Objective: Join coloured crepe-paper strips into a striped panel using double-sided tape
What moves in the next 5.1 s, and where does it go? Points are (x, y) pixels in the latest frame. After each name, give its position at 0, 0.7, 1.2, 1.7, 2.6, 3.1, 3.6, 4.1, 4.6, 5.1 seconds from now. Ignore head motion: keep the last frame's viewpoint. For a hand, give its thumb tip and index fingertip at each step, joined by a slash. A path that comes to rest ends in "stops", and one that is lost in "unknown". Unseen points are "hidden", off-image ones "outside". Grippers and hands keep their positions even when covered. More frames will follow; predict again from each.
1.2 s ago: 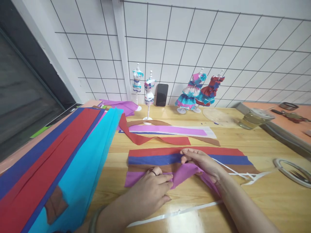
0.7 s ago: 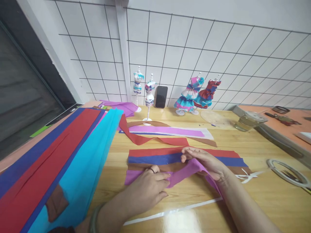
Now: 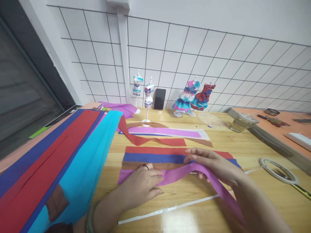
magenta crepe-paper strip: (193, 168) (185, 180) (181, 177) (181, 177) (183, 177) (183, 177) (183, 178) (189, 179) (194, 178) (194, 178)
left hand: (163, 193)/(165, 183) (167, 193)/(168, 186) (170, 199)/(174, 187) (171, 202)/(175, 184) (170, 201)/(174, 185) (171, 201)/(174, 186) (171, 201)/(174, 184) (177, 207)/(176, 186) (192, 207)/(193, 185) (190, 196)/(194, 176)
right hand: (192, 158)/(186, 155) (187, 180)/(183, 178) (185, 175)/(179, 168) (186, 173)/(180, 168) (190, 173)/(182, 166) (189, 172)/(183, 165) (189, 172)/(183, 164) (197, 176)/(191, 170) (201, 174)/(190, 164) (206, 177)/(196, 167)

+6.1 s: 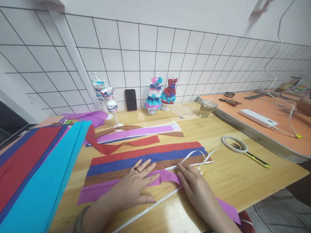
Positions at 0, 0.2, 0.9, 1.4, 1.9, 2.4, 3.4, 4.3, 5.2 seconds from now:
magenta crepe-paper strip: (161, 176) (161, 176) (138, 184) (167, 177) (154, 161) (148, 171) (146, 170) (149, 173) (150, 172)
thin white tape backing strip: (194, 151) (194, 151) (194, 151) (194, 151) (194, 151) (193, 156) (198, 152) (203, 154) (209, 169)
left hand: (156, 205)/(161, 175) (156, 205)/(160, 174) (162, 178)/(166, 176) (163, 171)/(165, 175) (155, 161)/(156, 172) (144, 156)/(152, 161) (137, 154)/(147, 154) (136, 150)/(148, 153) (137, 150)/(148, 152)
right hand: (180, 174)/(174, 166) (179, 174)/(174, 165) (177, 176)/(170, 165) (192, 171)/(175, 151) (167, 156)/(158, 144) (164, 169)/(160, 168) (194, 166)/(191, 170) (216, 166)/(210, 164) (220, 163)/(208, 153)

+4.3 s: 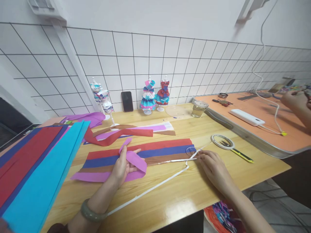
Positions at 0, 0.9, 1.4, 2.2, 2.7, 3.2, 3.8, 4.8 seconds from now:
magenta crepe-paper strip: (138, 166) (139, 166) (139, 165) (128, 165) (128, 165) (134, 164) (143, 162) (145, 168)
thin white tape backing strip: (191, 150) (195, 164) (186, 149) stops
left hand: (127, 145)/(139, 149) (128, 146)/(139, 148) (128, 146)/(139, 148) (116, 145)/(129, 148) (118, 144)/(129, 148) unknown
right hand: (200, 160)/(196, 159) (205, 157)/(194, 149) (195, 146)/(188, 142) (171, 134)/(169, 132) (166, 160)/(165, 161) (144, 164)/(137, 150) (161, 153)/(148, 140) (172, 161)/(170, 162)

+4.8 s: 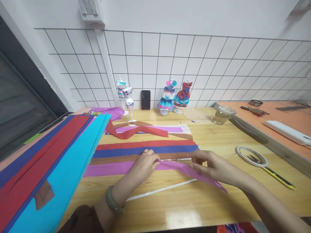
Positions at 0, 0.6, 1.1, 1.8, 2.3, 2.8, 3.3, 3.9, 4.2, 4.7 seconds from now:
left hand: (159, 162)/(161, 163) (159, 160)/(159, 163) (159, 160)/(160, 161) (157, 162)/(161, 158) (155, 162)/(160, 156) (156, 174)/(156, 159) (157, 177)/(156, 161) (163, 187)/(157, 160) unknown
right hand: (191, 165)/(188, 165) (163, 171)/(165, 164) (171, 165)/(172, 170) (177, 161)/(179, 166) (173, 161)/(177, 165) (170, 168)/(168, 172) (173, 160)/(175, 165) stops

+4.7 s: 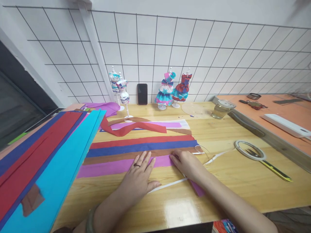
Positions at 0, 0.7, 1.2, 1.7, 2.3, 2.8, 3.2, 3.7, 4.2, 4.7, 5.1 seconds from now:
magenta crepe-paper strip: (157, 162) (157, 162) (157, 162) (157, 161) (140, 164) stops
thin white tape backing strip: (206, 151) (206, 151) (206, 151) (206, 151) (206, 151) (199, 151) (201, 154) (218, 161) (225, 166) (257, 154) (257, 154)
left hand: (161, 185)/(156, 160) (161, 185)/(156, 160) (160, 184)/(155, 160) (164, 179)/(157, 159) (174, 179)/(170, 158) stops
right hand: (171, 155)/(174, 161) (172, 155)/(173, 160) (172, 155)/(173, 159) (172, 154)/(173, 161) (180, 170)/(183, 179) (192, 159)/(187, 161) (202, 155)/(200, 160) (224, 152)/(223, 156) (241, 152)/(243, 158) (216, 148)/(212, 142) (198, 150)/(194, 141)

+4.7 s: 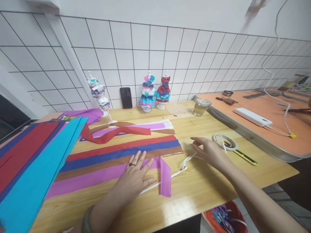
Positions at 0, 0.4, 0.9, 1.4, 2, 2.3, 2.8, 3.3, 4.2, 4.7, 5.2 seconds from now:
right hand: (195, 145)/(192, 139) (179, 148)/(176, 141) (179, 147)/(177, 138) (180, 147)/(179, 141) (169, 158)/(170, 154) (169, 162)/(161, 155) (177, 155)/(180, 158) (182, 153)/(182, 157) (181, 152)/(182, 157) (183, 151)/(182, 154) (183, 150)/(183, 151)

